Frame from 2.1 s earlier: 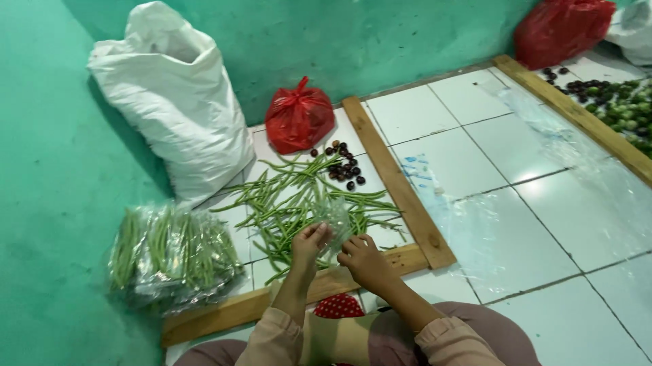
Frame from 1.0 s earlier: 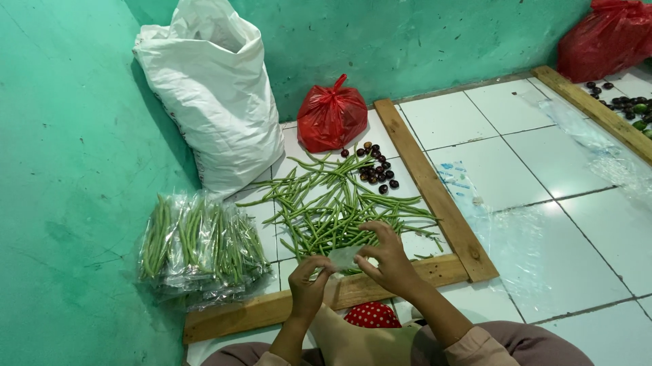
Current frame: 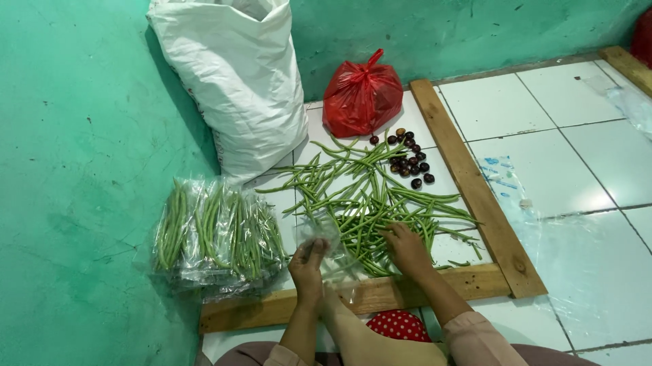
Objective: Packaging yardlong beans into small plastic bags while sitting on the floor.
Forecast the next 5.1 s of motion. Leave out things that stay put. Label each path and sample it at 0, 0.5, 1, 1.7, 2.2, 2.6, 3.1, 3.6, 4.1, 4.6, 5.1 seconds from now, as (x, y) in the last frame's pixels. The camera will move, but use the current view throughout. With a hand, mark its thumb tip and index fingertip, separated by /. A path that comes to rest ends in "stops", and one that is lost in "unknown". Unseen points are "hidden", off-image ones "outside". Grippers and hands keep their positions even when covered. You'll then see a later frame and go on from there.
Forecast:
small clear plastic bag: (326, 244) (321, 244) (328, 243) (341, 255) (348, 256) (354, 253) (365, 254) (373, 260) (360, 252) (357, 256) (359, 264)
small bunch of green beans: hidden hidden (386, 240) (424, 208) (416, 237) (379, 245) (475, 260) (430, 249) (366, 253) (359, 264) (360, 276)
left hand: (320, 243)/(321, 240) (310, 241)/(311, 237) (325, 244)/(324, 239) (336, 248)/(337, 242) (344, 249)/(343, 246) (353, 253)/(359, 248) (357, 255)/(363, 249) (368, 262)/(374, 258) (349, 251)/(360, 247) (349, 250)/(357, 242) (347, 247)/(359, 240)
right hand: (387, 244)/(380, 230) (388, 248)/(386, 241) (383, 248)/(381, 242) (408, 209)/(413, 199) (415, 234)/(425, 232) (371, 248)/(371, 237) (518, 234)/(480, 247) (449, 218)/(420, 234) (379, 238)/(378, 218) (376, 240)/(378, 236) (375, 270)/(370, 237)

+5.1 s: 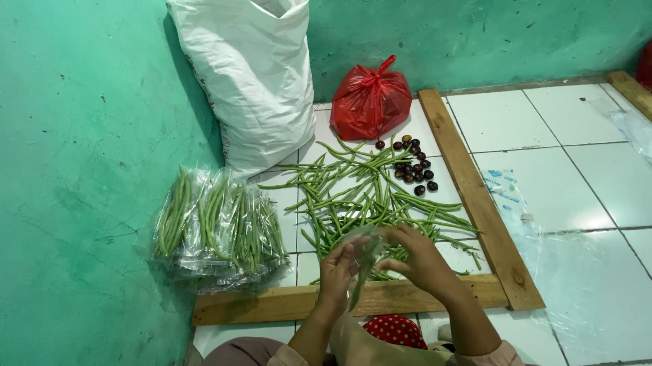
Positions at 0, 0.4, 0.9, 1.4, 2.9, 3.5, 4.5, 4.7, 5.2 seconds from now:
small clear plastic bag: (363, 262) (382, 254) (327, 226) (306, 222) (332, 226) (355, 230) (363, 236) (363, 238) (368, 235)
small bunch of green beans: (363, 274) (392, 257) (334, 233) (318, 231) hidden hidden hidden hidden hidden
small bunch of green beans: hidden hidden hidden hidden (388, 237) (401, 242) (450, 208) (415, 213) (393, 223)
left hand: (352, 245)/(364, 239) (390, 280)/(381, 251) (346, 248)/(340, 244) (326, 238)/(320, 233) (343, 251)/(339, 243) (345, 253)/(344, 243) (352, 256)/(351, 246) (353, 258)/(353, 246) (360, 263)/(357, 248)
right hand: (378, 269)/(375, 237) (400, 231)/(399, 227) (390, 224)/(389, 214) (346, 285)/(348, 273) (381, 246)/(389, 233) (402, 253)/(399, 242) (437, 207)/(428, 205) (405, 216)/(401, 212) (395, 221)/(393, 218)

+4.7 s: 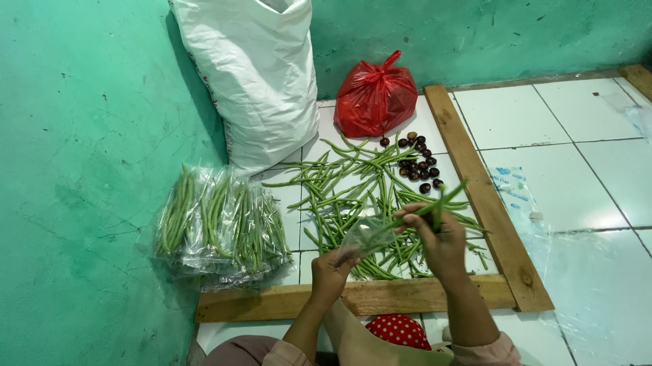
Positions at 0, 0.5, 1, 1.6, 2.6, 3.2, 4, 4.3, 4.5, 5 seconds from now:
small clear plastic bag: (367, 239) (371, 236) (370, 241) (366, 238) (362, 246) (366, 248) (370, 256) (358, 239) stops
small bunch of green beans: (420, 213) (397, 223) (386, 231) (437, 219) (401, 227) (371, 244) (374, 270) (362, 249) (358, 246) hidden
single long green bean: hidden hidden hidden hidden hidden hidden hidden hidden (394, 252) (412, 245)
left hand: (357, 259)/(357, 246) (364, 264)/(361, 249) (365, 264)/(363, 247) (367, 265)/(365, 250) (341, 243)/(355, 230) (342, 250)/(354, 235) (379, 281)/(371, 252) (364, 260)/(361, 250) (356, 256)/(355, 250) (357, 255)/(355, 245)
right hand: (409, 217)/(405, 213) (399, 221)/(397, 219) (391, 234)/(388, 224) (439, 217)/(425, 216) (413, 214)/(398, 218) (389, 229)/(387, 223) (385, 236)/(385, 230) (397, 221)/(397, 221) (393, 254)/(393, 248) (417, 225)/(418, 222)

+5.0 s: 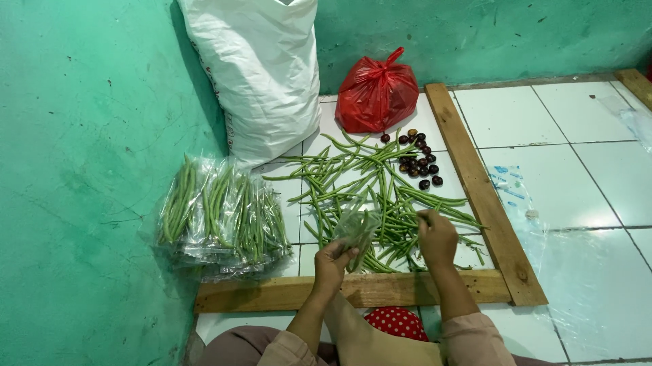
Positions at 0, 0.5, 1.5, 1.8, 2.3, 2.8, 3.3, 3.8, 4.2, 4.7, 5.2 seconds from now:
small clear plastic bag: (357, 229) (355, 228) (380, 241) (380, 243) (364, 234) (325, 229) (299, 232) (300, 236) (300, 229) (291, 232) (291, 232)
single long green bean: (412, 240) (437, 201) (389, 235) (385, 239) hidden hidden hidden hidden hidden hidden hidden
pile of loose green beans: (377, 201) (377, 201) (377, 201) (377, 201) (377, 201) (377, 201) (377, 201) (377, 194) (392, 195) (377, 193) (376, 197)
left hand: (359, 248)/(356, 239) (353, 248)/(350, 235) (370, 258)/(367, 245) (371, 259)/(364, 247) (362, 252)/(359, 241) (310, 244)/(301, 234) (315, 253)/(300, 224) (333, 258)/(310, 234) (330, 249)/(311, 224) (322, 171)/(300, 158) (334, 160)/(320, 155)
right hand: (418, 220)/(419, 217) (487, 201)/(486, 199) (403, 224)/(392, 220) (399, 224)/(401, 225) (377, 231)/(390, 208) (316, 216)/(319, 213) (297, 217)/(297, 215) (300, 205)/(310, 192) (324, 217)/(339, 205) (355, 162)/(355, 160) (344, 168)/(352, 149)

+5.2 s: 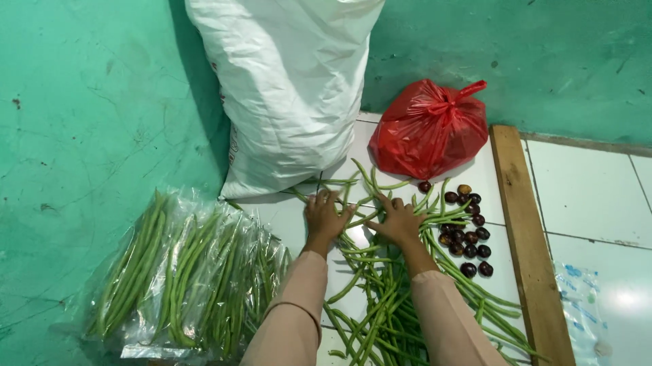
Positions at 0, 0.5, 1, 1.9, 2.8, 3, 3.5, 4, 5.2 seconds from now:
pile of loose green beans: (397, 272) (412, 291) (426, 306) stops
left hand: (354, 207)/(338, 193) (398, 286)/(395, 268) outside outside outside outside outside outside outside
right hand: (365, 223)/(380, 197) (414, 298)/(408, 284) outside outside outside outside outside outside outside

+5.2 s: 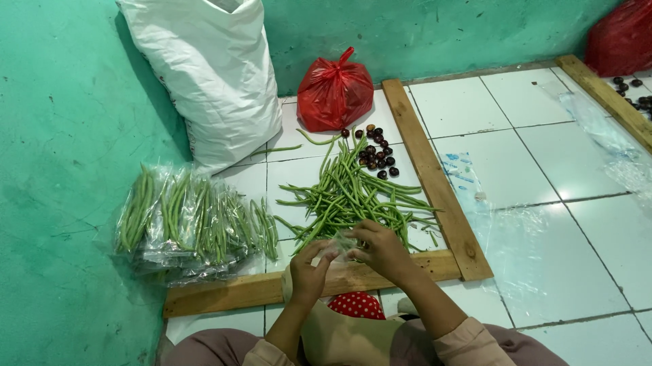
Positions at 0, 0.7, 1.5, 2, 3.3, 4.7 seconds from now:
small clear plastic bag: (340, 248) (314, 236) (304, 229) (307, 229) (333, 243) (336, 241)
small bunch of green beans: hidden hidden (353, 224) (360, 218) (340, 206) (368, 232)
left hand: (336, 252)/(333, 243) (300, 234)/(300, 234) (291, 229)/(291, 230) (293, 232)/(292, 228) (319, 242)/(326, 244) (318, 242)/(320, 243)
right hand: (347, 254)/(344, 233) (352, 245)/(345, 236) (356, 238)/(345, 226) (369, 223)/(366, 215) (346, 221)/(349, 212) (376, 232)/(375, 221)

